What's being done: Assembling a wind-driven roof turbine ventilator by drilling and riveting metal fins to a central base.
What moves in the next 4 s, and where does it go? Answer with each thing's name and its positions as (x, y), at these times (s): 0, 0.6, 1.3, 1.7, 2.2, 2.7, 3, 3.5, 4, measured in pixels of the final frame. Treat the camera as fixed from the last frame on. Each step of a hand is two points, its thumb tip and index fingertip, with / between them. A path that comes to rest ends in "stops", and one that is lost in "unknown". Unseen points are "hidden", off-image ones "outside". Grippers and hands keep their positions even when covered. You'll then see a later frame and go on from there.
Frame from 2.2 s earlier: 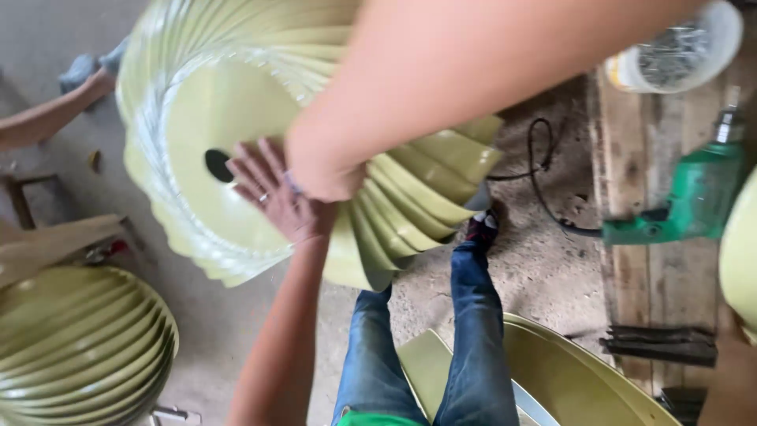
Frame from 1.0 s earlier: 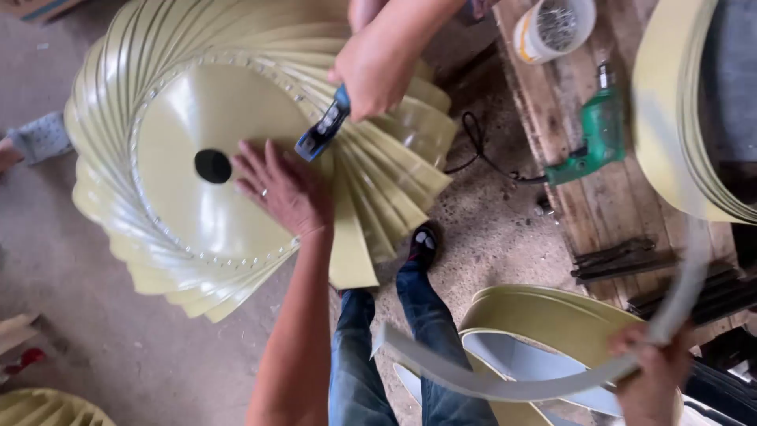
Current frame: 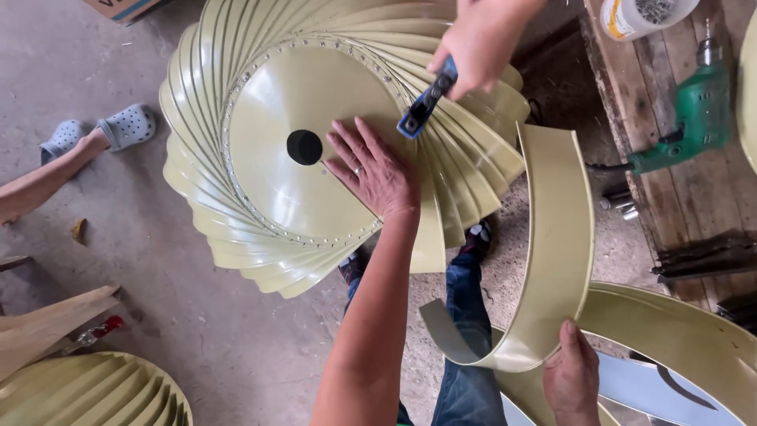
pale green turbine ventilator assembly: (325, 140) (325, 140) (325, 140) (325, 140) (334, 152) (333, 154) (337, 150) stops
curved pale green metal fin: (550, 260) (516, 250) (466, 262) (458, 248) (443, 225) (439, 231) (473, 241) (450, 250) (422, 227)
left hand: (380, 138)/(354, 117) (380, 153)/(369, 133) (418, 291)/(417, 289) (358, 265)/(378, 253) (345, 244)/(367, 231) (343, 242)/(366, 229) (344, 239)/(363, 225) (344, 239)/(359, 225) (348, 235)/(366, 226)
right hand: (576, 327)/(556, 311) (542, 325)/(534, 317) (474, 288)/(504, 246) (465, 276)/(494, 238) (446, 247)/(473, 207) (444, 247)/(474, 207) (478, 260)/(513, 225) (455, 267)/(487, 231) (420, 230)/(445, 190)

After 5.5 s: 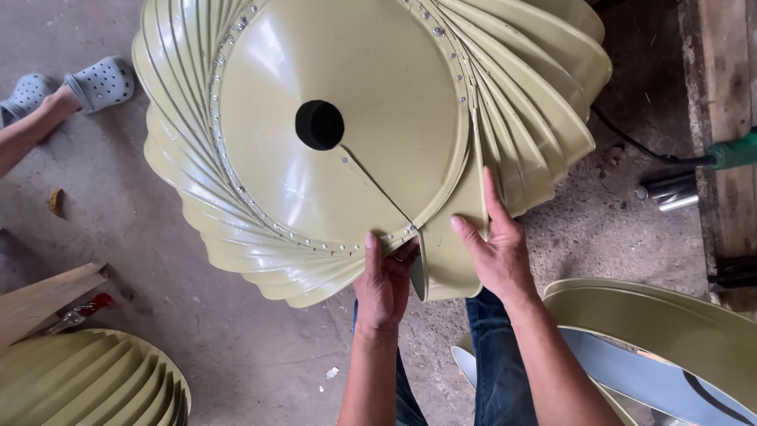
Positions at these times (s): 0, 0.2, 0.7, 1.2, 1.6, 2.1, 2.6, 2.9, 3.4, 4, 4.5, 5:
curved pale green metal fin: (452, 237) (453, 234) (468, 229) (477, 222) (478, 220) (459, 223) (464, 215) (467, 215) (465, 219) stops
left hand: (367, 238)/(387, 229) (366, 237)/(388, 223) (372, 239)/(389, 218) (366, 239)/(393, 220) (366, 239)/(401, 220) (373, 236)/(394, 220) (378, 238)/(398, 228) (378, 236)/(399, 222) (381, 236)/(400, 224) (382, 237)/(399, 225) (382, 234)/(398, 223) (375, 233)/(389, 220)
right hand: (456, 222)/(490, 167) (459, 225)/(491, 172) (481, 226)/(505, 176) (482, 223)/(507, 171) (483, 222)/(507, 170) (467, 229)/(497, 181) (467, 226)/(500, 181) (465, 225)/(497, 181) (463, 221)/(495, 175) (464, 220)/(499, 173) (465, 218)/(500, 171) (506, 225)/(530, 192)

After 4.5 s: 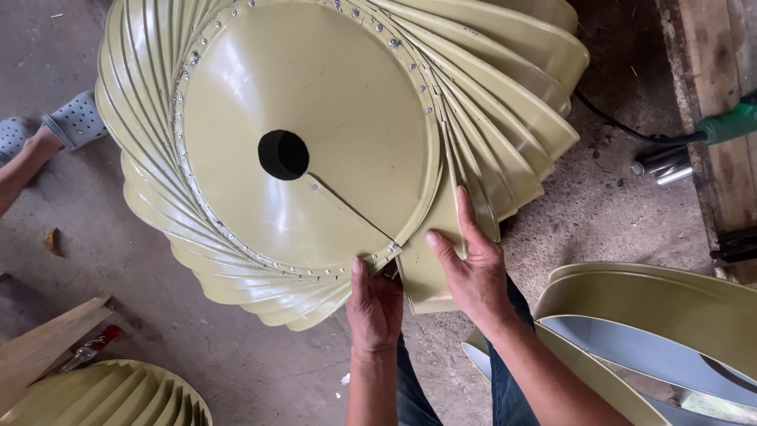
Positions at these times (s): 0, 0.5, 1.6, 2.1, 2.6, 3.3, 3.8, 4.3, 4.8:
curved pale green metal fin: (428, 248) (436, 245) (430, 242) (455, 206) stops
green electric drill: (731, 123) (731, 123) (731, 123) (731, 123) (731, 123) outside outside (583, 164) (578, 159)
left hand: (355, 260)/(370, 247) (347, 260)/(360, 245) (345, 260)/(361, 241) (385, 300)/(394, 287) (366, 111)/(307, 102) (370, 119)/(317, 108) (369, 136)/(319, 128) (372, 133)/(323, 125) (374, 133)/(326, 125)
right hand: (432, 238)/(463, 187) (479, 238)/(501, 201) (483, 247)/(496, 218) (591, 171)/(599, 152) outside outside outside (591, 229)/(588, 111) (580, 221)/(569, 109)

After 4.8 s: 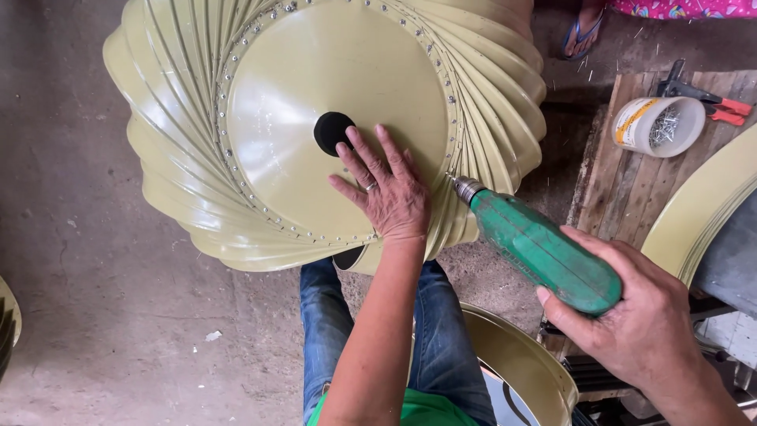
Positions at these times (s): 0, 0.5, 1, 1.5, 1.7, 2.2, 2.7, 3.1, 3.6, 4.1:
green electric drill: (541, 248) (533, 241) (531, 238) (526, 231) (514, 224) (497, 214) (489, 214) (490, 213) (489, 208) (486, 201)
right hand: (547, 290)/(570, 231) (538, 281)/(561, 224) (539, 281)/(561, 221) (536, 273)/(558, 207) (524, 267)/(544, 201) (505, 262)/(528, 197) (495, 281)/(514, 200) (498, 283)/(513, 197) (500, 283)/(512, 201) (494, 284)/(505, 200)

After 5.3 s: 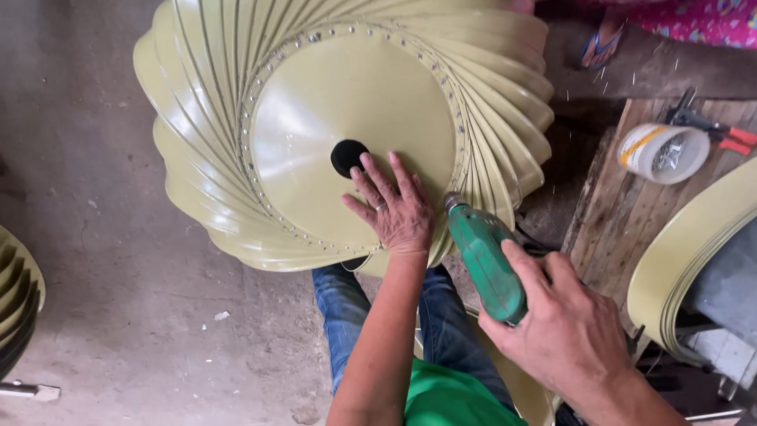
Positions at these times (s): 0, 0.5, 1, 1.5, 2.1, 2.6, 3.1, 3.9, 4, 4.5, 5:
curved pale green metal fin: hidden hidden hidden hidden hidden hidden (441, 366) (455, 295) (459, 297) (466, 297) (459, 303)
green electric drill: (485, 258) (640, 345) (610, 289) (599, 277) stops
left hand: (414, 180)/(390, 157) (414, 182)/(391, 162) (418, 200)/(381, 171) (407, 185)/(368, 161) (420, 153)/(379, 129) (464, 174)/(440, 144) (449, 215)/(466, 196) (447, 229)/(463, 206) (446, 229)/(462, 207) (443, 228)/(459, 208) (443, 233)/(454, 213)
right hand: (483, 310)/(508, 238) (664, 360)/(641, 337) (630, 301)/(605, 283) (623, 323)/(593, 311) (583, 298)/(575, 283) unknown

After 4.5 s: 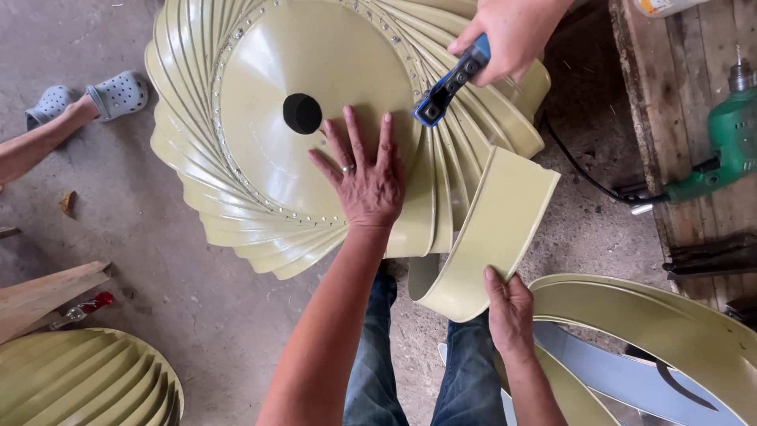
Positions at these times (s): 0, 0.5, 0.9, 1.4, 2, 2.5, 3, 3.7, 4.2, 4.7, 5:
pale green turbine ventilator assembly: (324, 112) (324, 112) (324, 112) (341, 101) (341, 104) (334, 109) (336, 108) (344, 110) (344, 109) (339, 114) (325, 108)
curved pale green metal fin: (491, 237) (473, 239) (477, 242) (475, 257) (479, 271) (482, 292) (480, 284) (423, 232) (412, 224) (429, 236) (452, 232)
left hand: (394, 151)/(386, 115) (389, 152)/(379, 120) (356, 246)/(363, 250) (354, 230)/(376, 213) (354, 228)/(381, 214) (353, 226)/(383, 215) (352, 226)/(382, 214) (348, 226)/(363, 219) (345, 224)/(367, 217) (339, 223)/(360, 206) (335, 226)/(360, 210)
right hand: (493, 271)/(483, 265) (480, 266)/(516, 230) (484, 265)/(521, 231) (480, 270)/(520, 235) (489, 288)/(519, 255) (494, 305)/(517, 271) (490, 301)/(517, 267) (428, 238)/(462, 201) (418, 222)/(452, 185) (435, 249)/(470, 215) (458, 249)/(496, 218)

